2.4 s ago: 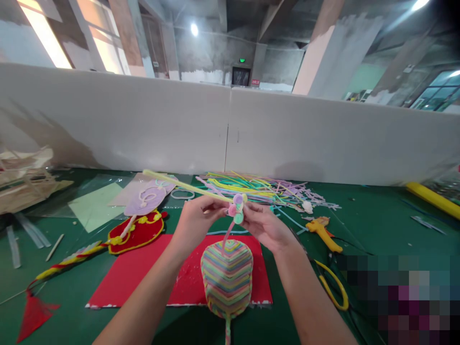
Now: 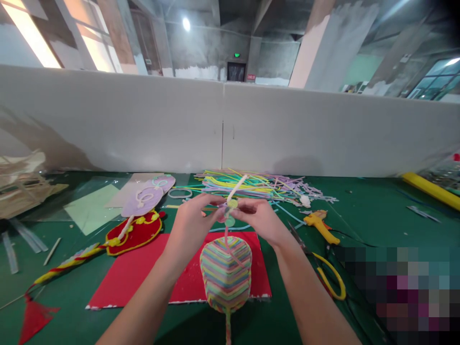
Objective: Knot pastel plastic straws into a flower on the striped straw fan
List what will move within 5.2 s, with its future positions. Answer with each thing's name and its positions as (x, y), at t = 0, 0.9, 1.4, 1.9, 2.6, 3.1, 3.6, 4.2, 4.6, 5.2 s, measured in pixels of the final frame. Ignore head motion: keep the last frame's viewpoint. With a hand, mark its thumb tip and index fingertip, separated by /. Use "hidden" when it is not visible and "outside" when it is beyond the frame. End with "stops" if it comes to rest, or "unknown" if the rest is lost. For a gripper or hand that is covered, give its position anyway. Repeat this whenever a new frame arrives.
pastel pipe-cleaner flower with long stems: (230, 210) (233, 207) (233, 202) (230, 192) (225, 192) (231, 193) (235, 194) (239, 204) (225, 200) (225, 203)
left hand: (224, 207)/(225, 201) (229, 208)/(235, 207) (233, 208)/(234, 203) (229, 207)/(228, 207) (224, 201)/(225, 200) (225, 202)/(231, 201) (225, 201)/(229, 200) (225, 202)/(224, 206) (215, 197)/(220, 196) (220, 199)/(219, 199)
right hand: (230, 212)/(230, 215) (231, 209)/(232, 209) (233, 202)/(233, 203) (236, 197)/(235, 195) (240, 194)/(235, 193) (237, 195)/(237, 196) (241, 194)/(239, 195) (239, 210)/(236, 212) (229, 202)/(226, 195) (230, 203)/(228, 202)

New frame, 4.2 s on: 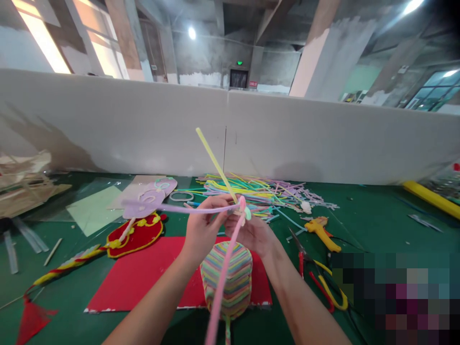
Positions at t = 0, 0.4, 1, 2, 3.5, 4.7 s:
pastel pipe-cleaner flower with long stems: (242, 209) (228, 204) (228, 208) (232, 210) (231, 210) (233, 206)
left hand: (229, 207)/(228, 210) (219, 201)/(223, 200) (223, 203)/(222, 203) (224, 203)/(230, 199) (226, 207)/(225, 208) (226, 200)/(220, 204)
right hand: (242, 215)/(239, 216) (232, 206)/(229, 200) (233, 207)/(231, 206) (236, 210)/(231, 203) (232, 217)/(229, 207) (235, 214)/(234, 195)

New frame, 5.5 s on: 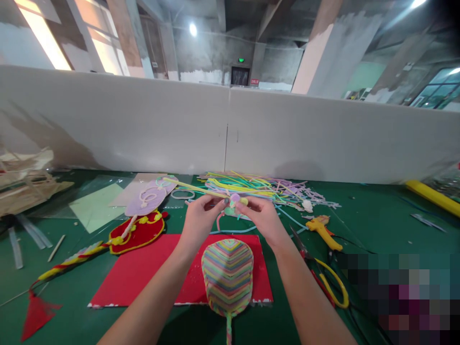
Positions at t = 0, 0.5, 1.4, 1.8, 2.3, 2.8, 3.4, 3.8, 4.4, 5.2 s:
left hand: (228, 201)/(227, 201) (224, 210)/(233, 204) (232, 207)/(236, 203) (235, 208)/(227, 188) (231, 207)/(230, 194) (230, 208)/(234, 195) (226, 209)/(239, 200) (229, 206)/(232, 183) (231, 206)/(230, 202) (229, 205)/(227, 194)
right hand: (237, 204)/(234, 204) (236, 201)/(232, 204) (240, 199)/(237, 195) (237, 202)/(232, 199) (240, 200)/(238, 203) (243, 199)/(241, 202) (239, 204)/(241, 207) (245, 198)/(243, 198) (238, 205)/(235, 198) (244, 208)/(245, 203)

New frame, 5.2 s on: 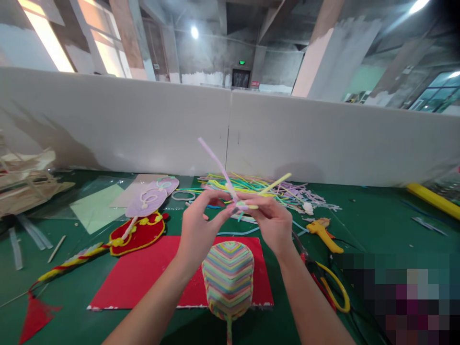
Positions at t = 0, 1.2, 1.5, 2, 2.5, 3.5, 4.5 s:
left hand: (231, 207)/(228, 196) (230, 217)/(238, 210) (234, 209)/(236, 208) (235, 208)/(231, 201) (234, 207)/(233, 201) (235, 214)/(236, 209) (236, 212)/(236, 206)
right hand: (246, 210)/(247, 206) (243, 203)/(244, 203) (241, 204)/(243, 203) (245, 203)/(237, 203) (241, 210)/(237, 205) (243, 211)/(243, 209) (243, 209)/(241, 206)

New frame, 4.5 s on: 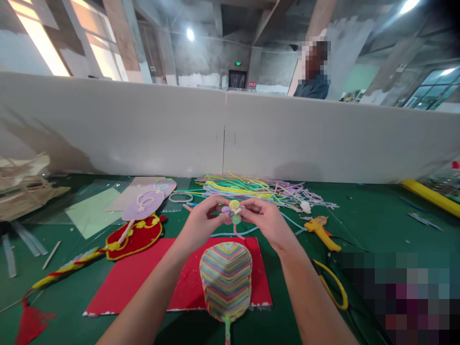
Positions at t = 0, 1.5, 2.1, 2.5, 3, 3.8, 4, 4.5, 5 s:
left hand: (232, 213)/(232, 207) (231, 209)/(227, 205) (231, 206)/(226, 205) (230, 208)/(226, 205) (229, 210)/(229, 206) (228, 202)/(224, 200) (231, 204)/(226, 202) (240, 214)/(237, 208) (243, 216)/(238, 209)
right hand: (238, 210)/(237, 207) (238, 207)/(235, 207) (238, 208)/(228, 204) (236, 211)/(227, 205) (235, 215)/(227, 207) (249, 196)/(258, 188) (241, 200)/(240, 197) (244, 202)/(243, 200) (246, 200)/(246, 201)

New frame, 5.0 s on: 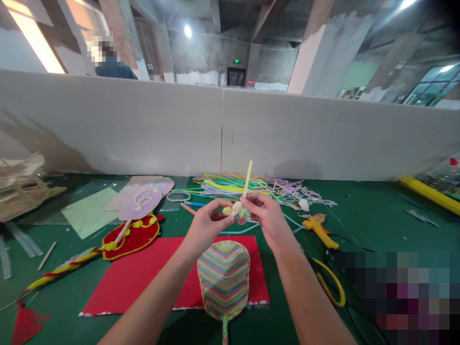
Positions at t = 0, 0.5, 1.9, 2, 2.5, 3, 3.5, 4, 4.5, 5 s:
pastel pipe-cleaner flower with long stems: (236, 211) (236, 213) (227, 204) (228, 203) (231, 203) (227, 204) (229, 205) (227, 207) (224, 205) (222, 207)
left hand: (239, 215)/(234, 208) (234, 219)/(238, 215) (232, 210)/(231, 199) (233, 210)/(231, 198) (233, 210)/(230, 194) (230, 209)/(227, 202) (228, 208)/(228, 200) (221, 204)/(223, 208) (219, 200)/(217, 202) (218, 200)/(213, 202)
right hand: (242, 199)/(242, 200) (237, 207)/(239, 205) (238, 206)/(254, 185) (240, 204)/(271, 189) (232, 205)/(242, 178) (228, 207)/(229, 202) (229, 204)/(228, 201) (227, 210)/(228, 211) (227, 206)/(226, 204) (228, 204)/(225, 199)

